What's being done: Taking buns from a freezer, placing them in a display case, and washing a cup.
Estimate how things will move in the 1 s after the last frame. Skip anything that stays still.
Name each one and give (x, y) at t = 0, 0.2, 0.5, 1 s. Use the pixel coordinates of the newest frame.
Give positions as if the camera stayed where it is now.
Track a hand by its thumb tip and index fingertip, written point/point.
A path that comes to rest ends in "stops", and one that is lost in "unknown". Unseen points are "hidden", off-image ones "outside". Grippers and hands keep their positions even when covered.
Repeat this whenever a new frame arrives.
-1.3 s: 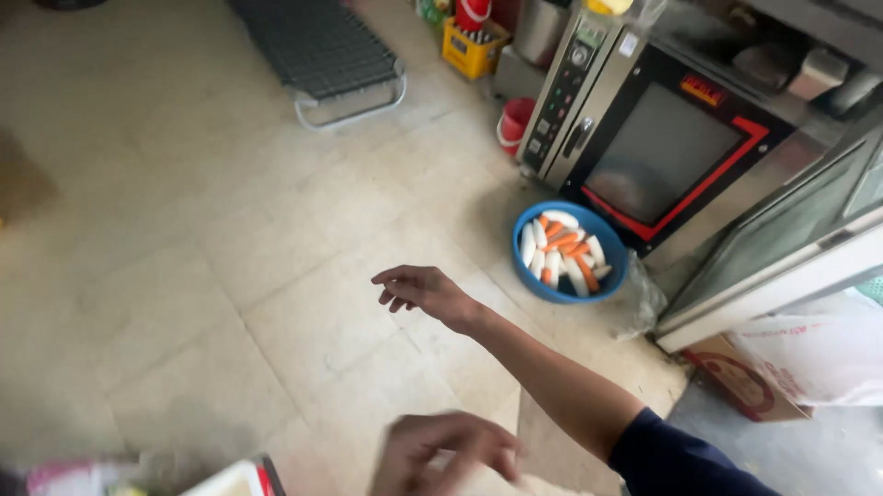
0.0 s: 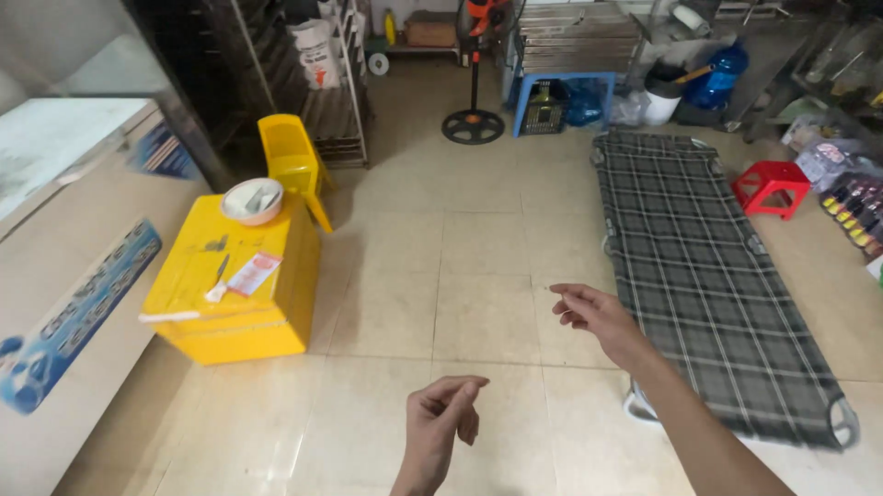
left hand: (475, 387)/(486, 389) (474, 274)/(475, 288) (415, 174)/(432, 195) (367, 74)/(387, 80)
right hand: (565, 299)/(550, 292) (547, 224)/(538, 224) (500, 134)/(493, 134) (440, 51)/(436, 53)

